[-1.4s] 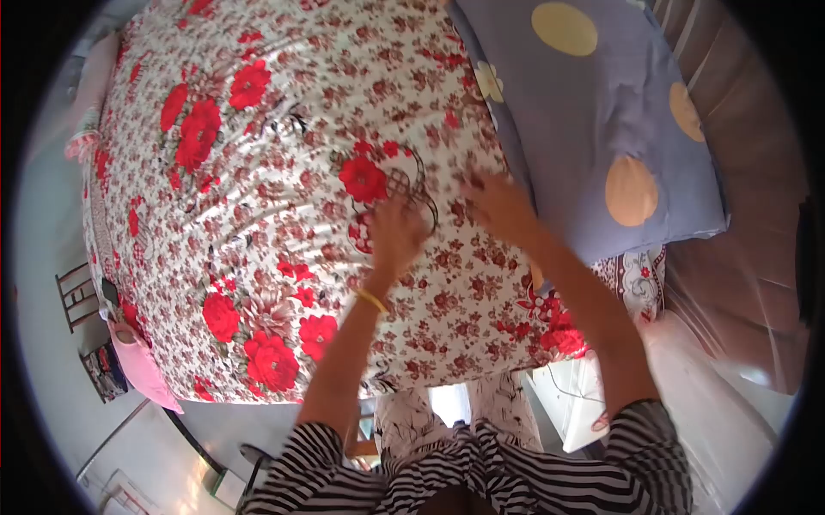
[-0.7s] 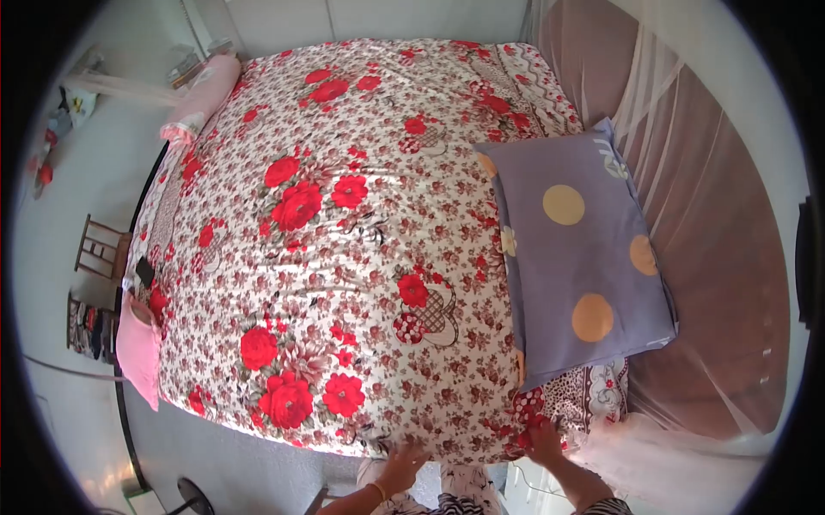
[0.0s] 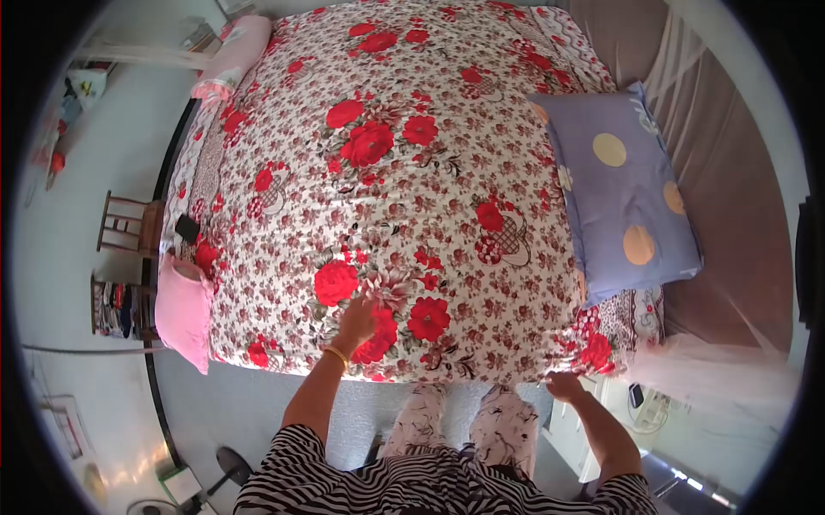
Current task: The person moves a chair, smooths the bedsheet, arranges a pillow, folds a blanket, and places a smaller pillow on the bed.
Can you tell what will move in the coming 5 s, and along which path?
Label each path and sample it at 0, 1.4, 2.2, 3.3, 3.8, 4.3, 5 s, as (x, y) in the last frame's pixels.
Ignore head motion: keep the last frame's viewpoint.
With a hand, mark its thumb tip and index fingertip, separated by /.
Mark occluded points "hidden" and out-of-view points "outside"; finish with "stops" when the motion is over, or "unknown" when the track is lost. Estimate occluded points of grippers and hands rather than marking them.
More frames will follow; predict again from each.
red floral bedsheet: (380, 193) (398, 175) (398, 175) (398, 175) (413, 136) (424, 129) (450, 127)
left hand: (377, 321)/(381, 304) (435, 233)/(404, 213) (546, 92)/(542, 85) (478, 70)/(464, 64) stops
right hand: (548, 386)/(548, 380) (558, 132)/(560, 115) (559, 146)/(558, 128) (548, 116)/(546, 110) (457, 47)/(453, 41) (522, 42)/(523, 35) (570, 67)/(570, 61)

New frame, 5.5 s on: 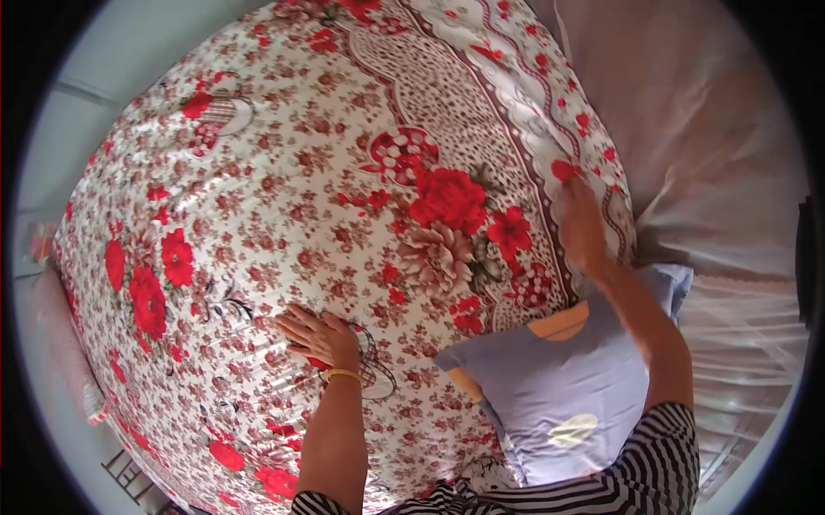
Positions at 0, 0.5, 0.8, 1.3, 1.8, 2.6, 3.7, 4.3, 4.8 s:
red floral bedsheet: (316, 251) (292, 241) (288, 227) (306, 177) (284, 169) (335, 113) (390, 132) (395, 140) (395, 148)
left hand: (321, 313)/(288, 304) (322, 316)/(286, 306) (320, 316)/(286, 306) (396, 182)/(373, 149) (404, 171)/(379, 146) (405, 163)/(379, 138) (405, 159)/(382, 134) stops
right hand: (560, 213)/(560, 184) (486, 131)/(495, 100) (493, 128)/(501, 99) (494, 128)/(503, 99) (383, 111)/(372, 81) (512, 17)/(530, 9) (573, 130)/(591, 114) (574, 123)/(574, 120) (586, 209)/(600, 189)

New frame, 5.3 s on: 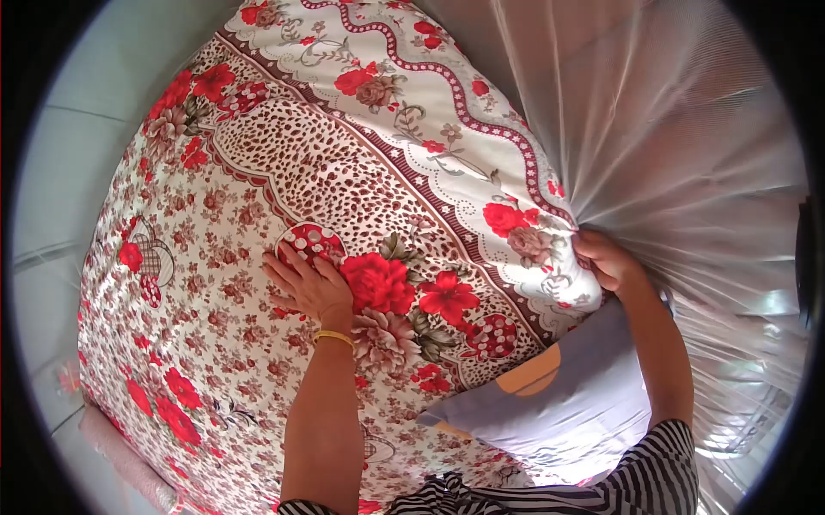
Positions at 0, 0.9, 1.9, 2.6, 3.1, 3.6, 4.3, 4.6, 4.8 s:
red floral bedsheet: (297, 277) (270, 273) (256, 279) (308, 257) (290, 283) (262, 285) (233, 333) (224, 374) (230, 395)
right hand: (568, 239)/(555, 235) (522, 209)/(544, 207) (367, 15)/(369, 11) (490, 150)/(511, 140) (507, 208)/(512, 167) (302, 246)/(282, 208) (247, 97)/(234, 71) (281, 61)/(292, 36) (306, 52)/(317, 27)

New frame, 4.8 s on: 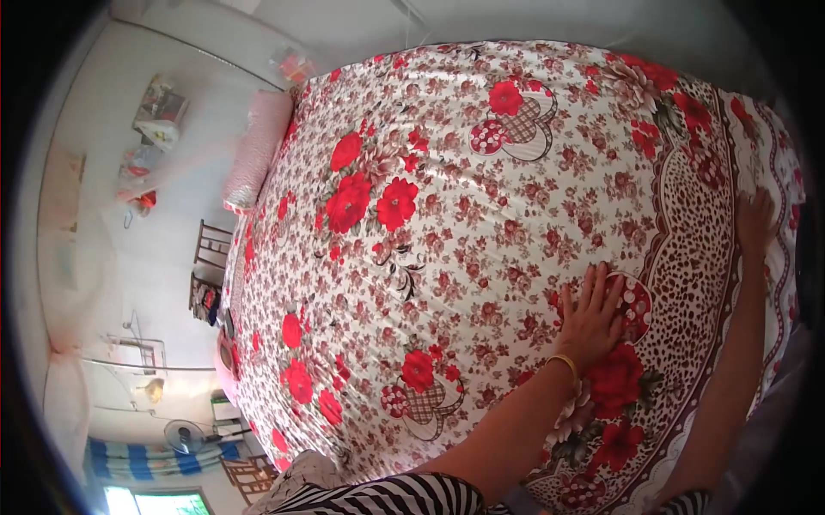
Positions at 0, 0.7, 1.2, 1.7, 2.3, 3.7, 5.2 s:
left hand: (617, 316)/(618, 275) (617, 316)/(615, 275) (484, 334)/(493, 302) (366, 344)/(355, 324) (365, 344)/(351, 323) (370, 347)/(356, 326) (294, 408)/(285, 392)
right hand: (745, 197)/(762, 192) (591, 415)/(622, 400) (570, 425)/(599, 407) (560, 422)/(590, 402) (548, 425)/(579, 412) (381, 464)/(399, 466) (376, 464)/(387, 462)

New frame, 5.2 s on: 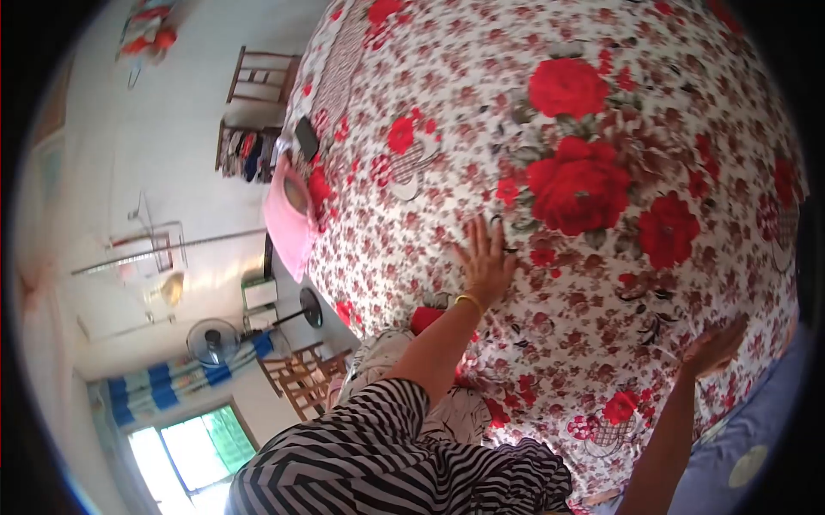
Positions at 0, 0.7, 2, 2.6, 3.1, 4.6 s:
red floral bedsheet: (548, 219) (548, 219) (498, 343) (387, 116) stops
left hand: (511, 256)/(496, 222) (508, 259)/(492, 225) (404, 415)/(419, 412) (409, 437)/(421, 427) (356, 438)/(357, 427) (295, 335)/(299, 332)
right hand: (722, 325)/(742, 315) (676, 336)/(694, 326) (448, 445)/(455, 436) (496, 483)/(500, 480) (464, 447)/(472, 436) (286, 285)/(292, 284)

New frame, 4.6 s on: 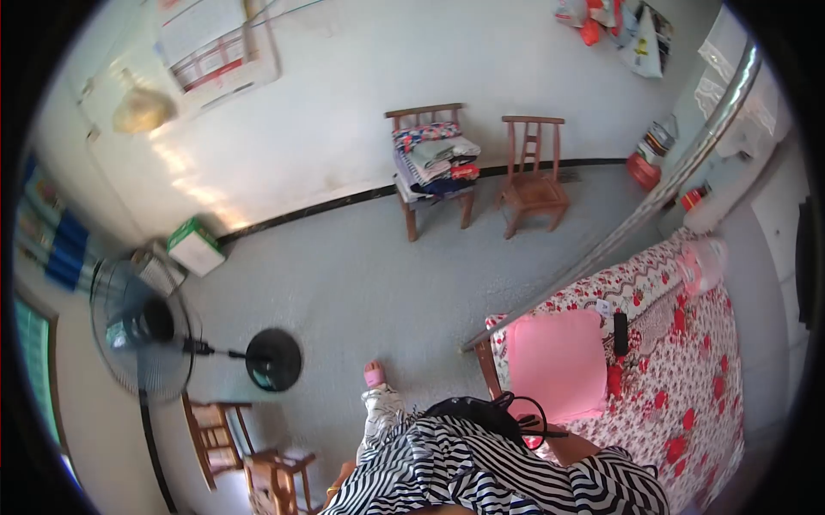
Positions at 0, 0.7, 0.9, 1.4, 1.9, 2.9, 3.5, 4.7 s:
pink quilted blanket: (703, 264) (703, 264) (703, 264) (703, 264) (703, 264) (703, 264) (712, 265) (689, 318)
left hand: (366, 456)/(365, 449) (345, 270)/(348, 264) (378, 257)/(384, 254) (392, 237)/(392, 239) (524, 167)/(526, 169) (675, 240)/(668, 243) (714, 255)/(710, 257) (688, 275)/(683, 278)
right hand: (514, 426)/(518, 428) (445, 408)/(447, 416) (450, 371)/(451, 376) (462, 344)/(461, 349) (478, 293)/(476, 298) (651, 293)/(650, 294) (707, 256)/(716, 258) (673, 298)/(685, 312)

